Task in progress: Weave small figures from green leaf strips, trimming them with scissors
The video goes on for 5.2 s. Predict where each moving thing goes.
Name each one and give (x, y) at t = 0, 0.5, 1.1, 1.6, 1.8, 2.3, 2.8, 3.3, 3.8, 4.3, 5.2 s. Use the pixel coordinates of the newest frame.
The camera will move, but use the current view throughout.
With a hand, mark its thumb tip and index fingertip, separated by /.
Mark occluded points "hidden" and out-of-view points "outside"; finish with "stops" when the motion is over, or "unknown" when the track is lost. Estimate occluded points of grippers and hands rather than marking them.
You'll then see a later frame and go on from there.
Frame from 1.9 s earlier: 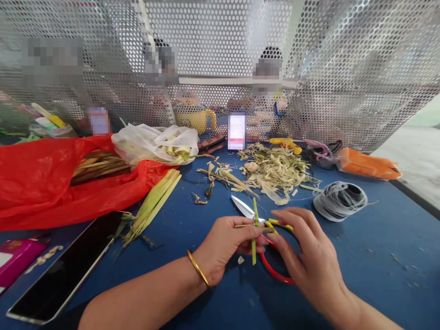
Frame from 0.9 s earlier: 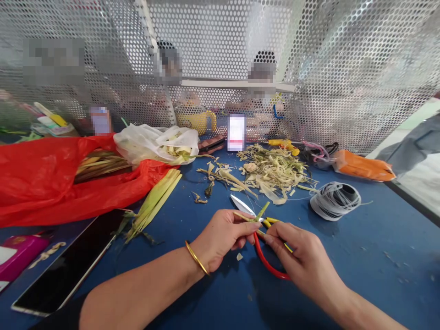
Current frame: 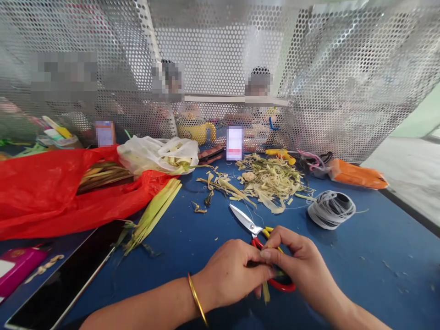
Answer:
cross-shaped woven green leaf figure: (268, 271) (267, 266) (259, 252) (256, 231) (257, 232) (256, 237) (253, 233) (258, 240) (252, 240) (253, 247) (254, 243)
left hand: (275, 268)/(273, 289) (279, 268)/(272, 287) (274, 247)/(274, 266) (264, 230)/(269, 235) (269, 240)/(271, 230) (270, 237)/(267, 234) (250, 220)/(260, 232) (263, 239)/(264, 241) (257, 226)/(258, 243) (266, 248)/(264, 251) (265, 230)/(265, 249)
right hand: (259, 249)/(271, 262) (266, 240)/(270, 253) (270, 233)/(276, 249) (267, 248)/(273, 256) (254, 255)/(257, 262) (258, 262)/(268, 280) (271, 235)/(267, 234) (259, 254)/(259, 266) (265, 239)/(261, 242) (265, 246)/(273, 260) (275, 225)/(267, 233)

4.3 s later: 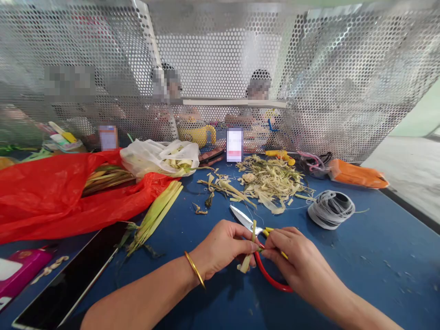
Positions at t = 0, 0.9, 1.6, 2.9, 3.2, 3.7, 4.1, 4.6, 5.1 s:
cross-shaped woven green leaf figure: (253, 247) (254, 243) (254, 241) (245, 254) stops
pale leaf strip: hidden hidden hidden hidden hidden (304, 158) (268, 184) (234, 176) (245, 184)
left hand: (266, 247)/(264, 250) (265, 230)/(265, 248) (260, 232)/(259, 248) (231, 233)/(234, 233) (229, 235)/(235, 237) (224, 228)/(230, 232) (272, 200)/(271, 197) (251, 193)/(251, 200) (255, 192)/(251, 201)
right hand: (265, 245)/(273, 260) (274, 224)/(267, 233) (267, 234)/(269, 246) (274, 227)/(267, 228) (292, 194)/(293, 197) (301, 175)/(296, 177) (295, 179)/(292, 179) (251, 202)/(257, 208) (253, 210)/(254, 212)

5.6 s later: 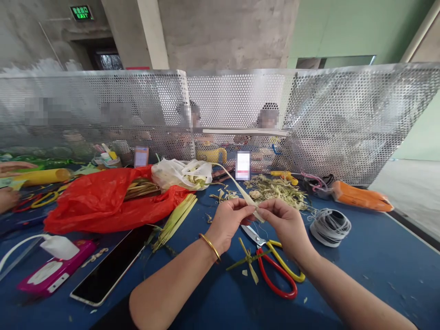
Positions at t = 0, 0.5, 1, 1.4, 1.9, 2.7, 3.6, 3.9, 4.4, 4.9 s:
pale leaf strip: (246, 196) (245, 195) (265, 210) (258, 201) (256, 202) (249, 201) (242, 203) (240, 205) (237, 199) (234, 201)
scissors with red and yellow handles: (265, 249) (265, 249) (265, 249) (265, 249) (269, 249) (288, 231) (290, 228) (288, 230) (287, 230) (285, 234)
left hand: (257, 207)/(255, 210) (250, 201)/(251, 206) (263, 217)/(261, 224) (255, 208)/(254, 216) (252, 208)/(250, 217) (246, 205)/(244, 214) (246, 201)/(244, 202) (246, 199)/(243, 199) (240, 194)/(238, 202) (237, 200)/(237, 200)
right hand: (257, 208)/(259, 209) (244, 221)/(253, 232) (266, 200)/(270, 210) (263, 217)/(265, 219) (292, 274)/(271, 239) (285, 244)/(277, 226) (290, 233)/(282, 226) (283, 239)/(278, 227) (281, 239)/(277, 227) (279, 245)/(275, 231)

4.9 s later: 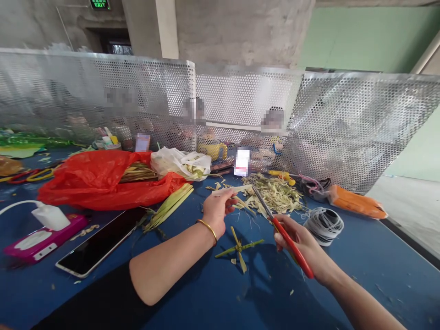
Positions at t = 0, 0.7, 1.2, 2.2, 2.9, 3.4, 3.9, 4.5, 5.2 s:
pale leaf strip: (230, 191) (227, 189) (227, 189) (237, 197) (258, 234) (251, 230) (267, 272) (260, 266) (261, 275)
scissors with red and yellow handles: (278, 225) (274, 227) (276, 228) (277, 226) (278, 253) stops
left hand: (233, 190)/(232, 190) (229, 188)/(224, 189) (230, 187)/(225, 190) (241, 197)/(234, 200) (263, 235)/(261, 241) (258, 225)/(253, 231) (273, 256)/(271, 263) (267, 240)/(266, 252) (266, 250)/(268, 261)
right hand: (271, 233)/(268, 223) (268, 235)/(266, 227) (268, 237)/(265, 225) (269, 229)/(270, 230) (278, 229)/(272, 238) (254, 264)/(257, 277) (267, 241)/(269, 246) (273, 246)/(265, 246) (267, 248)/(263, 248)

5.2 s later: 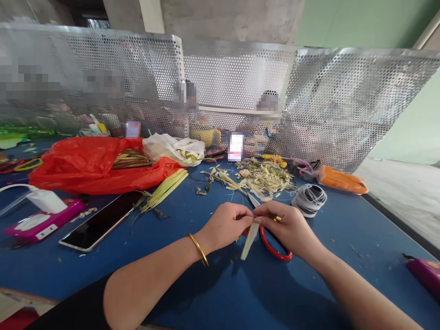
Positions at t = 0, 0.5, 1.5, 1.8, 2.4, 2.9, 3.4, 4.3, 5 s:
pale leaf strip: (250, 239) (253, 196) (248, 198) (249, 201) (248, 197) (251, 199) (245, 199) (250, 201) (253, 198)
left hand: (255, 219)/(256, 228) (259, 207)/(254, 207) (257, 208)/(249, 216) (257, 213)/(252, 219) (255, 208)/(254, 218) (258, 211)/(256, 219) (257, 207)/(252, 218) (257, 210)/(254, 218) (257, 209)/(258, 219)
right hand: (256, 217)/(253, 218) (268, 199)/(269, 205) (260, 215)/(254, 211) (261, 216)/(249, 217) (257, 212)/(257, 218) (255, 212)/(262, 218) (261, 209)/(262, 205) (258, 213)/(255, 220) (257, 210)/(262, 217)

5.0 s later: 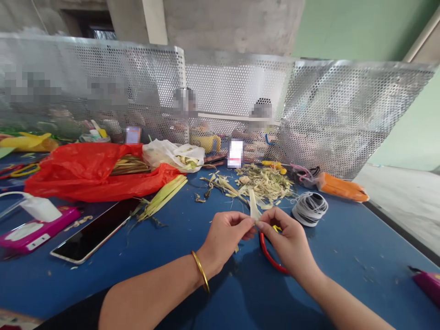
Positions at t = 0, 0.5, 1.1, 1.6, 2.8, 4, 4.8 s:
right hand: (257, 219)/(262, 227) (253, 223)/(263, 228) (261, 226)/(253, 227) (260, 224)/(256, 225) (259, 221)/(260, 222) (258, 222)/(259, 226) (261, 222)/(257, 227)

